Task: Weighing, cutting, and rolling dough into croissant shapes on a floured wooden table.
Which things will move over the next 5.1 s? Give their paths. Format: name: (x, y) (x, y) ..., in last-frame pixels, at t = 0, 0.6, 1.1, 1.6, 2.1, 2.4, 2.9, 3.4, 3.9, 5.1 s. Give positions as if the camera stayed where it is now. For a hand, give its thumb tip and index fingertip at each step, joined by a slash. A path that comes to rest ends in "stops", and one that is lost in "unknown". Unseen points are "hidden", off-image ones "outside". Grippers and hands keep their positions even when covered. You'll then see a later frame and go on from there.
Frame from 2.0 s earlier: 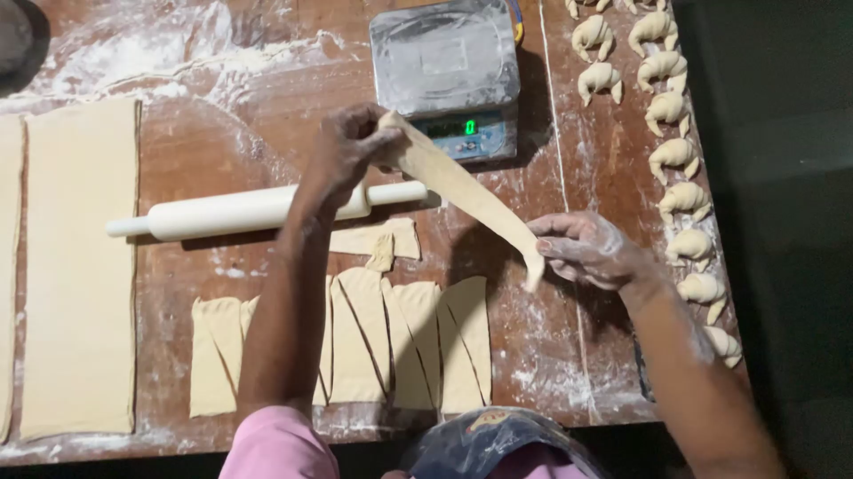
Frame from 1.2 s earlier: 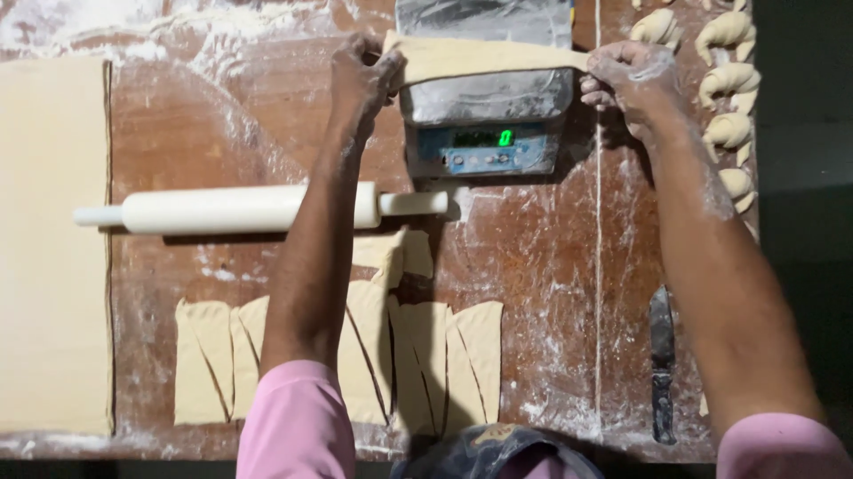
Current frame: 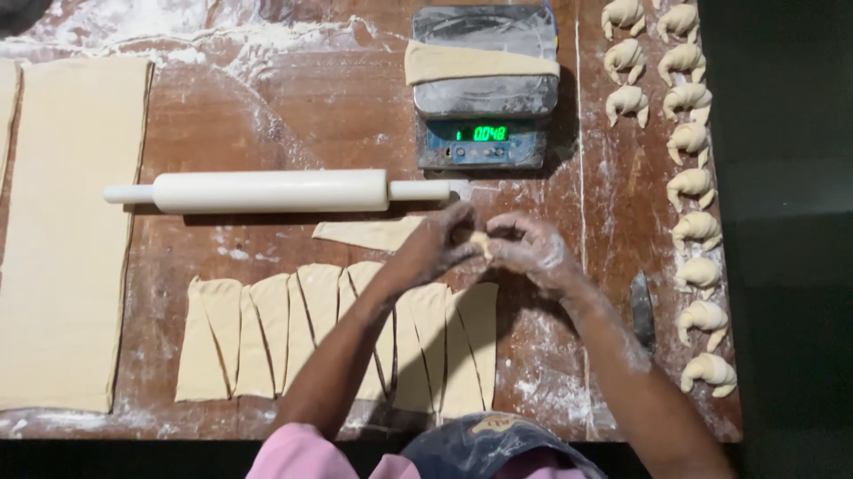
dough triangle for croissant: (477, 63) (463, 37) (475, 43) (482, 30) (481, 40) (484, 27) (480, 40) (511, 113) (522, 207) (534, 272)
small dough scrap: (481, 245) (468, 51) (477, 53) (469, 39) (469, 40) (471, 28) (470, 38) hidden hidden hidden
black-handled knife: (642, 319) (642, 319) (642, 319) (642, 319) (642, 319) (642, 319) (642, 319) (642, 319) (631, 330) (556, 364)
left hand: (481, 253)/(472, 227) (443, 42)/(446, 35) (439, 59)/(441, 25) (450, 69)/(433, 24) (391, 58)/(373, 24) (428, 27)/(400, 13) (430, 36)/(415, 32) (489, 72)/(482, 43) (502, 239)/(502, 224) (533, 328)/(533, 322)
right hand: (490, 249)/(487, 230) (481, 38)/(482, 29) (511, 40)/(493, 36) (516, 65)/(496, 32) (584, 130)/(589, 109) (587, 300)/(588, 286) (564, 309)/(567, 295) (557, 309)/(561, 297) (588, 355)/(613, 336) (541, 391)/(548, 390)

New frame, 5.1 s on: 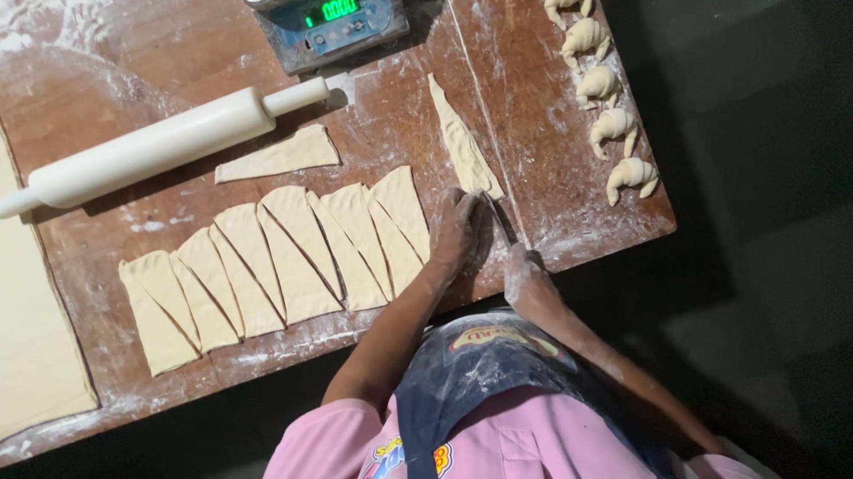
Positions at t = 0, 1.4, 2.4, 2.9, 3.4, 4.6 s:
dough triangle for croissant: (464, 149) (469, 153) (463, 151) (457, 139) (472, 173) (461, 145)
black-handled knife: (507, 229) (568, 179) stops
left hand: (481, 205)/(479, 199) (472, 197)/(466, 195) (457, 194)/(455, 177) (482, 199)/(458, 166) (482, 218)/(464, 190) (497, 192)/(440, 159)
right hand: (509, 264)/(515, 261) (506, 182)/(506, 175) (493, 173)/(491, 162) (487, 190)/(481, 154) (500, 211)/(491, 177) (481, 181)/(486, 132)

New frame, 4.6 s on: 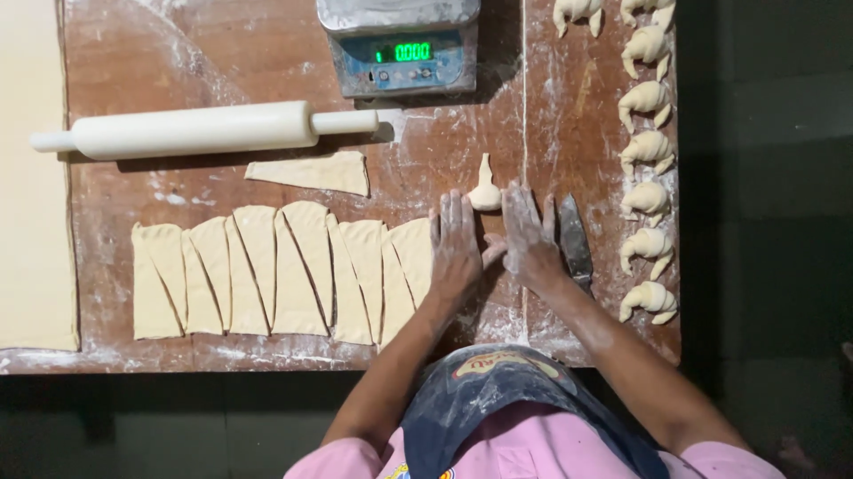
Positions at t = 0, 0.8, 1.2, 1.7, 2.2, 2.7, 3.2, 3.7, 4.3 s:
dough triangle for croissant: (485, 194) (485, 167) (487, 159) (488, 151) (571, 59) (576, 54) (574, 50) (590, 48) (590, 48)
left hand: (505, 248)/(461, 200) (502, 198)/(452, 150) (500, 186)/(446, 136) (486, 155)/(479, 144) (582, 49)/(572, 39) (576, 63)/(583, 46) (573, 52)/(574, 45) (383, 166)/(400, 140) (355, 213)/(349, 198)
right hand: (493, 230)/(512, 188) (501, 193)/(511, 145) (480, 180)/(525, 122) (503, 154)/(501, 124) (599, 51)/(602, 11) (603, 58)/(620, 10) (588, 47)/(599, 12) (641, 167)/(592, 167) (447, 279)/(450, 269)

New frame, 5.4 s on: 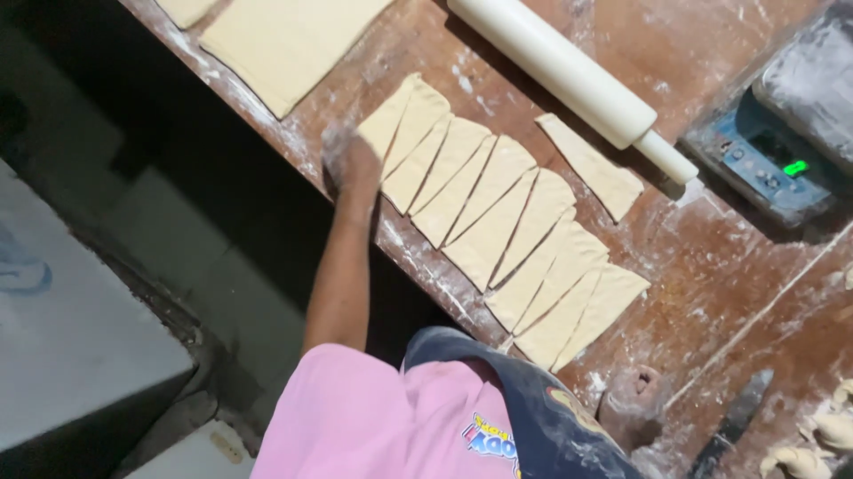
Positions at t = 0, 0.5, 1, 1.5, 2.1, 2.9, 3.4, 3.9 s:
black-handled knife: (732, 426) (732, 426) (732, 426) (732, 426) (732, 426) (732, 426) (752, 423) (751, 415)
dough triangle for croissant: (381, 125) (364, 105) (534, 185) (772, 324) outside outside stops
spare dough strip: (594, 170) (594, 170) (594, 170) (594, 170) (594, 170) (577, 178) (575, 165) (783, 266)
left hand: (359, 138)/(349, 123) (348, 103)/(341, 97) (521, 202)/(526, 182) (790, 278)/(761, 265) outside/(833, 10) (629, 227)/(657, 204) (627, 209)/(646, 202) (798, 246)/(805, 231)
right hand: (621, 397)/(627, 395) (616, 402)/(622, 401) (638, 323)/(664, 300) (717, 326)/(740, 283) outside (720, 357)/(724, 350) (734, 442)/(781, 448) (738, 429)/(752, 428)

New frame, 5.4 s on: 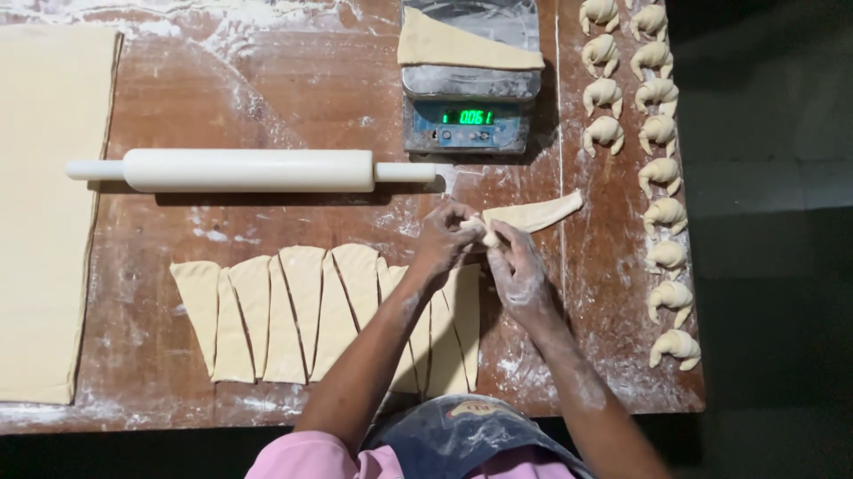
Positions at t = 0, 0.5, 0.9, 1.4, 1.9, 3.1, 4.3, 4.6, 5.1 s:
black-handled knife: hidden (490, 264) (490, 264) (490, 264) (490, 264) (554, 235) (581, 366) (549, 376) (533, 373)
dough triangle for croissant: (456, 47) (456, 47) (450, 24) (454, 32) (455, 19) (435, 21) (520, 247) (519, 258) (521, 266)
small dough scrap: (477, 230) (458, 73) (448, 37) (448, 34) (448, 31) (433, 23) hidden hidden hidden
left hand: (477, 233)/(475, 219) (454, 70)/(449, 67) (433, 28)/(430, 24) (416, 52)/(431, 16) (413, 40)/outside (395, 7)/(381, 2) (521, 290)/(518, 274) (507, 315)/(512, 297) (516, 321)/(515, 313)
right hand: (493, 251)/(496, 224) (473, 71)/(475, 69) (465, 36)/(463, 25) (465, 53)/(454, 33) (477, 60)/(467, 32) (540, 254)/(558, 245) (555, 375)/(559, 365) (537, 380)/(541, 376) (523, 384)/(537, 364)

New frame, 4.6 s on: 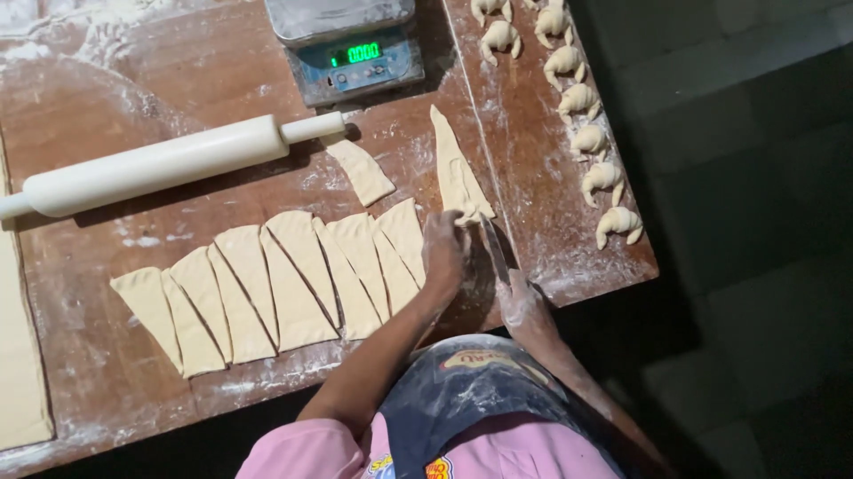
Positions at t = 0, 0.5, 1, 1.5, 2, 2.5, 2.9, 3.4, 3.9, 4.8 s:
black-handled knife: (498, 262) (485, 265) (554, 240) (559, 246) stops
dough triangle for croissant: (456, 176) (459, 182) (458, 178) (448, 181) (449, 183) (452, 185) (456, 184) (454, 180) (469, 218) (461, 189)
left hand: (460, 233)/(459, 215) (469, 236)/(466, 228) (470, 228)/(464, 214) (465, 232)/(451, 223) (453, 228)/(445, 222) (440, 225)/(440, 215) (439, 227)/(438, 217) (459, 236)/(438, 206) (476, 273)/(455, 244) (486, 221)/(432, 184)
right hand: (502, 283)/(505, 280) (494, 295)/(503, 274) (552, 262)/(578, 234) (474, 238)/(470, 221) (480, 225)/(475, 219) (481, 202)/(485, 196) (484, 212)/(487, 209) (477, 241)/(481, 205) (496, 267)/(498, 233) (471, 213)/(481, 165)

